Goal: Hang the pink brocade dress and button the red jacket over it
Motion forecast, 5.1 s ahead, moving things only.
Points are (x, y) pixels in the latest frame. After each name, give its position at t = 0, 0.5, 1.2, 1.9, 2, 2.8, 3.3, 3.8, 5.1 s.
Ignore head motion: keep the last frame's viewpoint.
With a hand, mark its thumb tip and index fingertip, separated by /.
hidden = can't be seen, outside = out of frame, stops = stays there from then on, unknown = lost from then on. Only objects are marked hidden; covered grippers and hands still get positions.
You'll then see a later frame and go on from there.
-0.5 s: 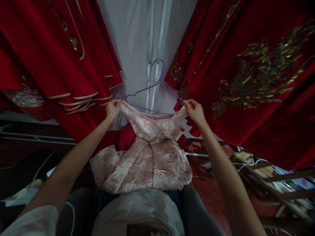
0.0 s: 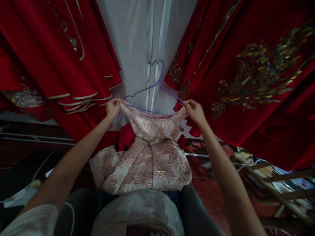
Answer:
pink brocade dress: (148, 156) (147, 154) (146, 155) (146, 155) (147, 155) (146, 155) (147, 156) (146, 159) (139, 159)
red jacket with gold clasps: (126, 136) (126, 136) (126, 136) (125, 136) (126, 136) (124, 138) (124, 132) (123, 115) (125, 113)
purple wire hanger: (157, 95) (157, 95) (156, 95) (157, 95) (157, 95) (156, 95) (157, 95) (157, 96) (153, 83)
left hand: (120, 99)/(121, 100) (135, 92)/(135, 95) unknown
right hand: (184, 102)/(183, 105) (181, 99)/(179, 105) (178, 100)/(178, 103) (178, 100)/(179, 103) (178, 101)/(179, 103) (178, 100)/(179, 104) (180, 99)/(179, 104) (178, 100)/(177, 107) (156, 107)/(157, 108)

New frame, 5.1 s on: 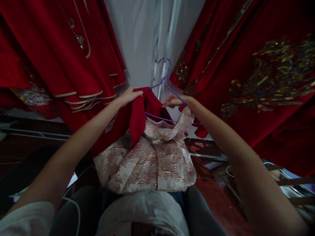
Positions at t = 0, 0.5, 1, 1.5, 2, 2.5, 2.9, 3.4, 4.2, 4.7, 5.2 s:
red jacket with gold clasps: (139, 115) (140, 112) (145, 110) (154, 114) (152, 120) (154, 121) (154, 121) (153, 122) (156, 122) (156, 118) (157, 118)
left hand: (143, 94)/(143, 96) (142, 93)/(143, 94) (144, 96)/(147, 95) (145, 99)/(148, 95) (151, 117)/(150, 103) (158, 113)/(156, 106) (155, 115)/(154, 112) (157, 116)/(158, 115) (159, 119)/(160, 119) (161, 118)/(163, 117) (156, 123)/(161, 126)
right hand: (163, 107)/(163, 107) (169, 109)/(169, 106) (213, 105)/(210, 100) (169, 106)/(173, 103) (160, 111)/(162, 107) (160, 112)/(164, 109) (160, 114)/(161, 109) (161, 113)/(161, 110) (161, 116)/(161, 111) (162, 132)/(162, 114) (171, 130)/(170, 126)

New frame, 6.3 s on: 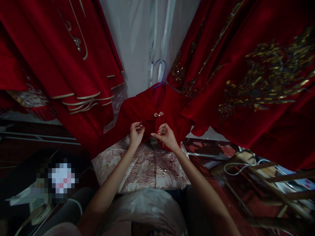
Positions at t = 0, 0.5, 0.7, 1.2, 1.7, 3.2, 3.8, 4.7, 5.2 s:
right hand: (153, 134)/(161, 130) (148, 131)/(152, 124) (146, 131)/(148, 123) (145, 124)/(148, 125) (145, 126)/(149, 126) (146, 128)/(145, 124) stops

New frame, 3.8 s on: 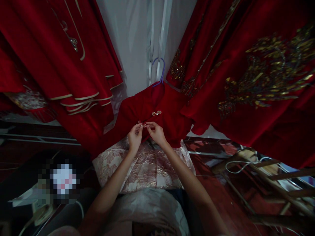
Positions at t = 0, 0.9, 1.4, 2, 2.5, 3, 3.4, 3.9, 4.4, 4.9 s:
left hand: (143, 127)/(142, 124) (143, 127)/(141, 124) (143, 127)/(141, 126) (144, 127)/(142, 127) (157, 115)/(158, 115) (161, 114)/(162, 114) (158, 115)/(159, 113) (158, 120)/(157, 118) (142, 124)/(139, 125) (139, 123)/(139, 123)
right hand: (147, 127)/(146, 124) (145, 125)/(145, 125) (146, 127)/(145, 126) (147, 128)/(146, 127) (168, 134)/(166, 132) (172, 134)/(169, 132) (171, 134)/(168, 132) (169, 137)/(167, 134) (150, 131)/(149, 130) (145, 124)/(144, 124)

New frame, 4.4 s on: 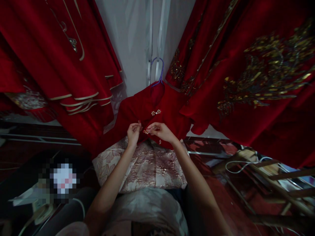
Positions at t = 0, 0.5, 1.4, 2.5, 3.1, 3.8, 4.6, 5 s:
left hand: (141, 124)/(138, 125) (138, 123)/(138, 123) (140, 135)/(137, 133) (143, 140)/(142, 137) (143, 139)/(143, 137) (145, 141)/(144, 139) (144, 133)/(143, 132) (142, 126)/(143, 125)
right hand: (149, 131)/(148, 130) (144, 124)/(143, 124) (155, 132)/(153, 131) (144, 138)/(147, 138) (146, 137)/(148, 136) (147, 139)/(149, 137) (149, 141)/(150, 139) (154, 145)/(154, 144)

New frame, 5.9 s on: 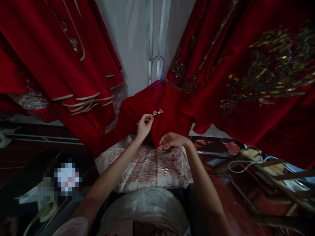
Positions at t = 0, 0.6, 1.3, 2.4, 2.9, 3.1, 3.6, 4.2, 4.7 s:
pink brocade dress: (148, 168) (148, 168) (148, 168) (152, 156) (151, 156) (152, 154) (151, 156) (149, 160) (151, 158)
red jacket with gold clasps: (153, 116) (154, 116) (152, 116) (145, 106) (143, 108) (140, 112) (122, 133) stops
left hand: (153, 119)/(153, 116) (160, 115)/(159, 113) (150, 114)/(148, 114) (131, 102)/(131, 104) (130, 102)/(130, 104) (130, 100)/(130, 103) (131, 102)/(134, 101) (126, 118)/(126, 119) (155, 118)/(155, 120)
right hand: (161, 147)/(160, 146) (163, 145)/(160, 140) (154, 105)/(163, 100) (180, 90)/(186, 96) (186, 95)/(188, 105) (190, 98)/(189, 101) (191, 98)/(189, 98) (188, 114)/(190, 118) (187, 106)/(185, 109)

